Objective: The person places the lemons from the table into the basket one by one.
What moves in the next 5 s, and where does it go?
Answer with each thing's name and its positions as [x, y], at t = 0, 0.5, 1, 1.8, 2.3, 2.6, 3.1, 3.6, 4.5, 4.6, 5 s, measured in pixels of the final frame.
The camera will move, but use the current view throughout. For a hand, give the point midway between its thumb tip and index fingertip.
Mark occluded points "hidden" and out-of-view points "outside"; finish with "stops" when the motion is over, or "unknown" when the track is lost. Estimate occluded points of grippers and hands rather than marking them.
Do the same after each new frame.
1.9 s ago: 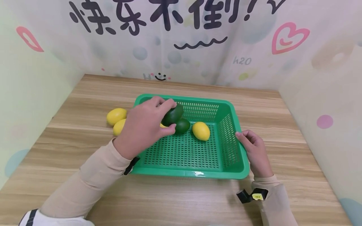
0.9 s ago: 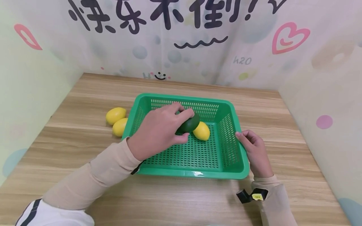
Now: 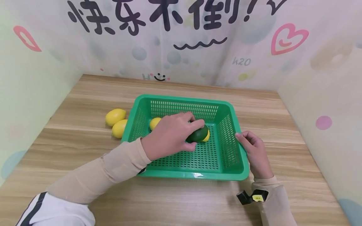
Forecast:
dark green lime: [197, 133] [200, 140] [204, 149] [205, 156] [204, 160] [204, 163] [205, 162] [204, 162] stops
left hand: [196, 136] [200, 142] [204, 151] [204, 159] [203, 162] [204, 164] [203, 164] [204, 162] [167, 131] [156, 125] [130, 123]

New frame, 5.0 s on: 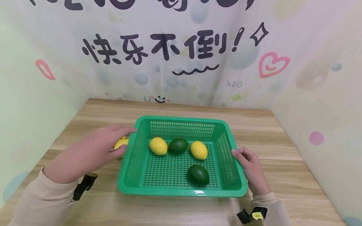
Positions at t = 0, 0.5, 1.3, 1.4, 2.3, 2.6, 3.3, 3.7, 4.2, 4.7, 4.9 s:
yellow lemon: [121, 146] [121, 146] [121, 146] [121, 146] [121, 150] [120, 152] [113, 141] [109, 132] [114, 130] [121, 130] [125, 130]
left hand: [133, 139] [120, 135] [124, 143] [125, 144] [131, 148] [129, 153] [117, 140] [111, 132] [116, 129] [124, 129] [127, 130]

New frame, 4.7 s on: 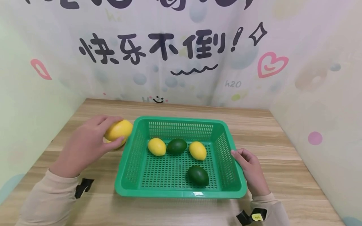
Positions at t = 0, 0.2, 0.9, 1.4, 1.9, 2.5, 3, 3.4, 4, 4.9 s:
yellow lemon: [119, 131] [122, 131] [134, 132] [145, 134] [151, 134] [160, 132] [169, 136] [173, 140] [177, 144] [178, 148]
left hand: [122, 130] [125, 131] [137, 132] [148, 135] [153, 135] [163, 134] [171, 136] [175, 140] [178, 144] [179, 149]

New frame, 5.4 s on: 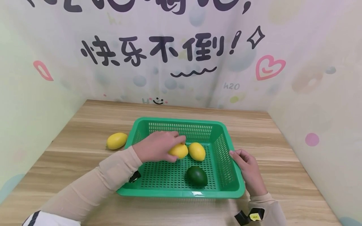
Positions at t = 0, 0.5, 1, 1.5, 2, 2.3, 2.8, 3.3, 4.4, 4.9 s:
yellow lemon: [178, 151] [177, 154] [177, 156] [179, 159] [179, 162] stops
left hand: [179, 152] [178, 155] [180, 156] [181, 160] [181, 163] [180, 165] [180, 164] [181, 158] [156, 132] [141, 127]

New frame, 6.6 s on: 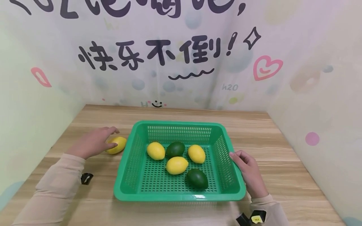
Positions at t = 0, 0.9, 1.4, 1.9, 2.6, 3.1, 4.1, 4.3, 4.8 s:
yellow lemon: [116, 145] [118, 146] [119, 145] [119, 141] [117, 132] [119, 130] [126, 128] [129, 128] [135, 129]
left hand: [118, 139] [122, 143] [123, 144] [123, 140] [122, 132] [123, 130] [131, 127] [134, 128] [140, 128]

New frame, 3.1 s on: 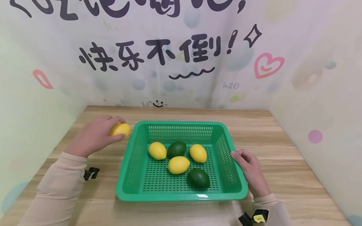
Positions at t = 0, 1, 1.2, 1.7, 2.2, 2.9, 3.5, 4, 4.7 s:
yellow lemon: [120, 131] [127, 128] [130, 129] [136, 129] [140, 129] [147, 131] [154, 135] [160, 138] [167, 145]
left hand: [124, 130] [132, 127] [135, 128] [141, 128] [145, 128] [152, 130] [158, 135] [164, 138] [171, 144]

